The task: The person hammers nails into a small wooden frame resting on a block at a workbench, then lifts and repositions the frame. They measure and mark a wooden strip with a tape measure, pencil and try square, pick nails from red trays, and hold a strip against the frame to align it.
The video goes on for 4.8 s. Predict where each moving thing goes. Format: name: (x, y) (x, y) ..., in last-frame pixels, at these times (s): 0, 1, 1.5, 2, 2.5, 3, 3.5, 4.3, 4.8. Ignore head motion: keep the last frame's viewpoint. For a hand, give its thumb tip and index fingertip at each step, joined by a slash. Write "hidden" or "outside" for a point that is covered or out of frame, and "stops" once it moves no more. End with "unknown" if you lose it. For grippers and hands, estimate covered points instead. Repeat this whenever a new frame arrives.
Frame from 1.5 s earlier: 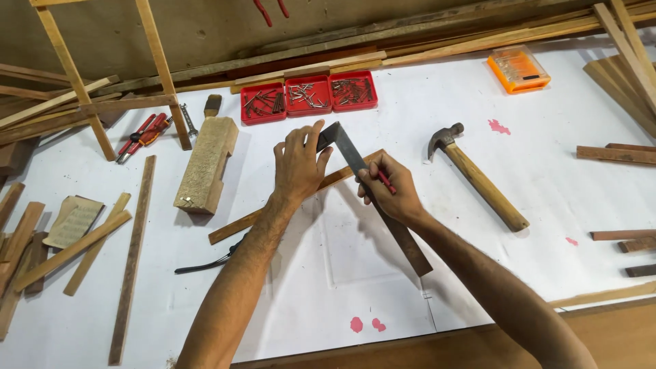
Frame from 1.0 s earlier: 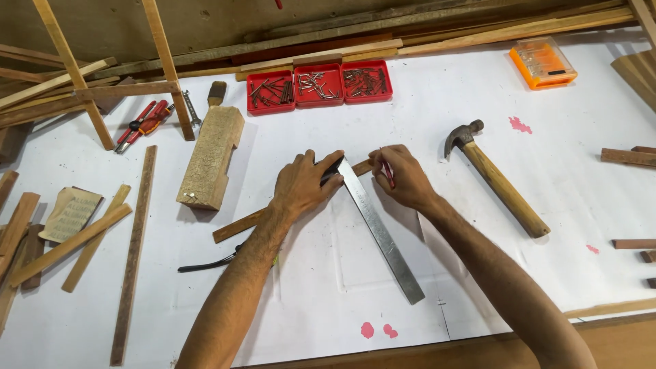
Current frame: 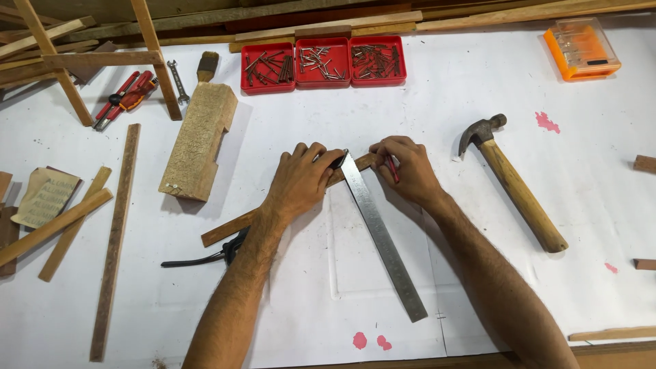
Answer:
red pencil: (393, 169) (392, 167) (405, 155) (385, 161) (386, 165) (385, 163) (381, 163) (378, 159) (406, 164)
long brown wooden strip: (302, 193) (304, 190) (304, 192) (307, 188) (307, 188) (308, 188) (308, 188) (308, 188) (315, 186)
left hand: (332, 171)/(339, 155) (348, 179)/(348, 158) stops
right hand: (375, 165)/(379, 162) (373, 164)/(379, 161) (383, 148)/(376, 138) (369, 159)/(373, 157) (371, 165)/(376, 165) (369, 160)/(375, 161) (368, 163)/(375, 164) (363, 159)/(372, 159) (375, 176)/(374, 175)

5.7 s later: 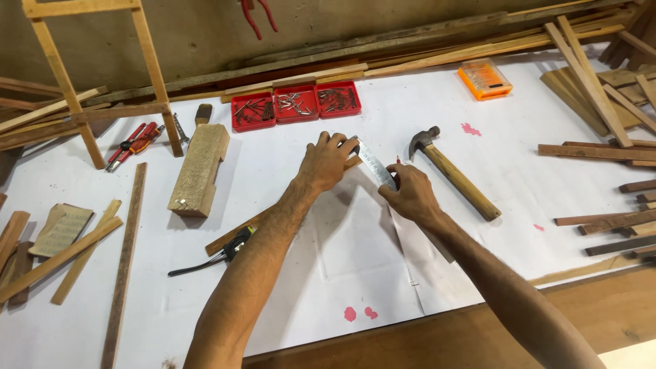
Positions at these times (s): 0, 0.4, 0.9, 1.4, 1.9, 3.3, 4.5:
metal try square with dark handle: (386, 181) (475, 160) (533, 149) (530, 147) (524, 114) (489, 159) (489, 159)
red pencil: (399, 163) (480, 148) (535, 149) (531, 144) (486, 116) (188, 228) (191, 232)
left hand: (343, 162)/(354, 142) (420, 139)/(441, 125) (486, 127)/(509, 118) (497, 128)/(508, 116) (461, 128)/(462, 122) (106, 233)/(108, 224) (68, 230)/(51, 224)
right hand: (381, 189)/(388, 172) (463, 166)/(474, 154) (519, 154)/(532, 147) (518, 152)/(531, 146) (483, 138)/(486, 124) (181, 236)/(181, 231) (98, 215)/(82, 214)

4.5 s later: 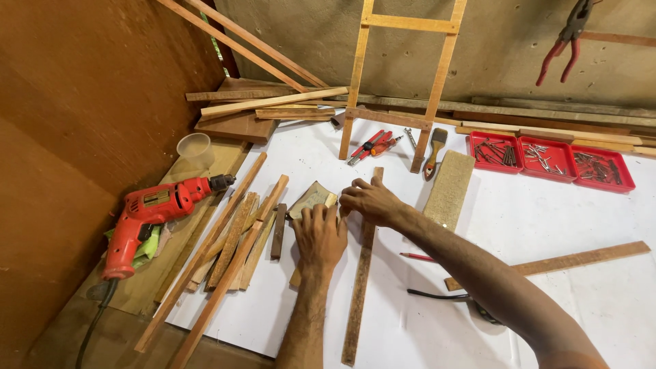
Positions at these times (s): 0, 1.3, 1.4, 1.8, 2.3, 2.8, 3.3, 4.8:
long brown wooden strip: (554, 264) (554, 264) (554, 264) (554, 264) (554, 264) (528, 269) (547, 261) (519, 245)
short thin wooden strip: hidden (399, 209) (412, 212) (486, 229) (648, 276) outside outside (601, 274)
left hand: (344, 220)/(334, 209) (376, 220)/(366, 208) (391, 221)/(379, 209) (478, 232)/(471, 222) (626, 278)/(619, 246) (626, 281)/(623, 262) (655, 270)/outside (613, 241)/(618, 221)
right hand: (353, 210)/(341, 203) (452, 214)/(453, 214) (468, 222)/(472, 220) (549, 258)/(551, 252) outside outside outside (627, 269)/(613, 237)

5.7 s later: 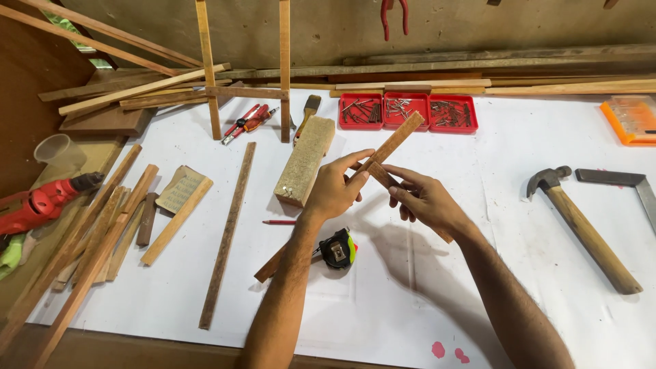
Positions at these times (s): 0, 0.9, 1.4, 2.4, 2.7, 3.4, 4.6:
long brown wooden strip: (338, 198) (358, 190) (365, 190) (358, 196) (357, 197) (287, 200) (285, 202)
short thin wooden strip: (411, 202) (426, 203) (431, 204) (428, 207) (427, 209) (362, 201) (368, 205)
notched wooden block: (305, 160) (305, 160) (305, 160) (305, 160) (305, 160) (305, 160) (385, 178)
left hand: (368, 174)/(372, 150) (382, 172)/(388, 153) (389, 172)/(397, 154) (386, 172)/(391, 158) (385, 172)/(390, 160) (319, 163)/(322, 152) (318, 165)/(324, 156)
right hand: (392, 193)/(384, 168) (407, 190)/(400, 168) (415, 187)/(407, 168) (411, 187)/(401, 170) (410, 189)/(399, 172) (376, 176)/(363, 174) (373, 193)/(387, 169)

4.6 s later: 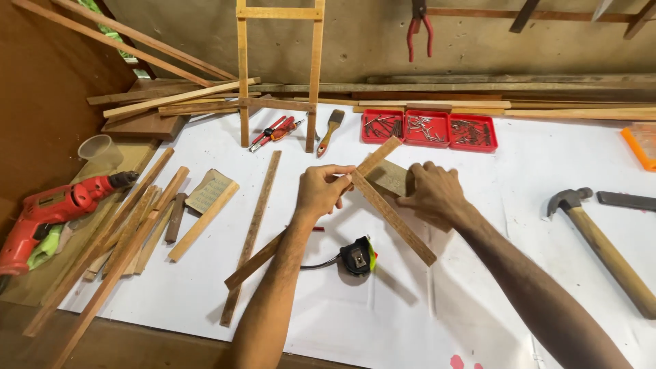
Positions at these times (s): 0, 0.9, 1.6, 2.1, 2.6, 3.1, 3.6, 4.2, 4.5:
long brown wooden strip: (314, 211) (395, 216) (396, 219) (394, 221) stops
short thin wooden strip: (395, 218) (477, 240) (484, 227) stops
notched wooden block: (410, 193) (464, 214) stops
left hand: (349, 178)/(354, 170) (448, 192)/(453, 185) (456, 200)/(455, 186) (453, 200)/(452, 188) (453, 201)/(455, 184) (453, 202)/(455, 185) (457, 195)/(454, 187) (453, 183)/(447, 182) (459, 188)/(449, 180)
right hand: (398, 207)/(412, 185) (470, 211)/(477, 200) (477, 210)/(480, 197) (474, 209)/(478, 198) (473, 209)/(476, 198) (475, 208)/(477, 198) stops

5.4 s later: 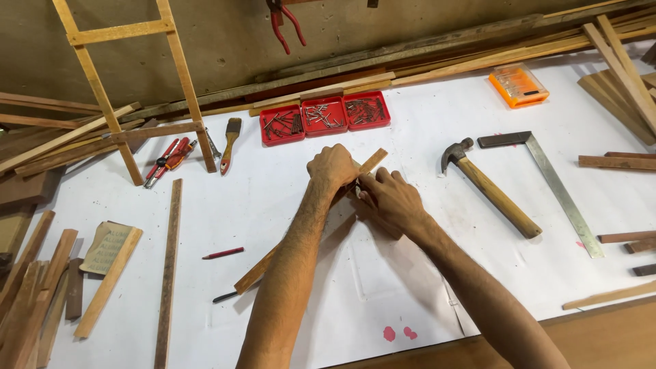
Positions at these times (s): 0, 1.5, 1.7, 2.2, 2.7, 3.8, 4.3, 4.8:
long brown wooden strip: (312, 219) (322, 207) (330, 207) stops
left hand: (352, 172)/(345, 172) (353, 159)/(350, 155) (351, 141)/(348, 140) (350, 112)/(351, 110) stops
right hand: (359, 194)/(361, 178) (363, 162)/(364, 161) (369, 144)/(368, 143) (367, 110)/(364, 112) (357, 113)/(361, 111) (365, 110)/(364, 108) (368, 111)/(370, 111) (367, 104)/(368, 105)

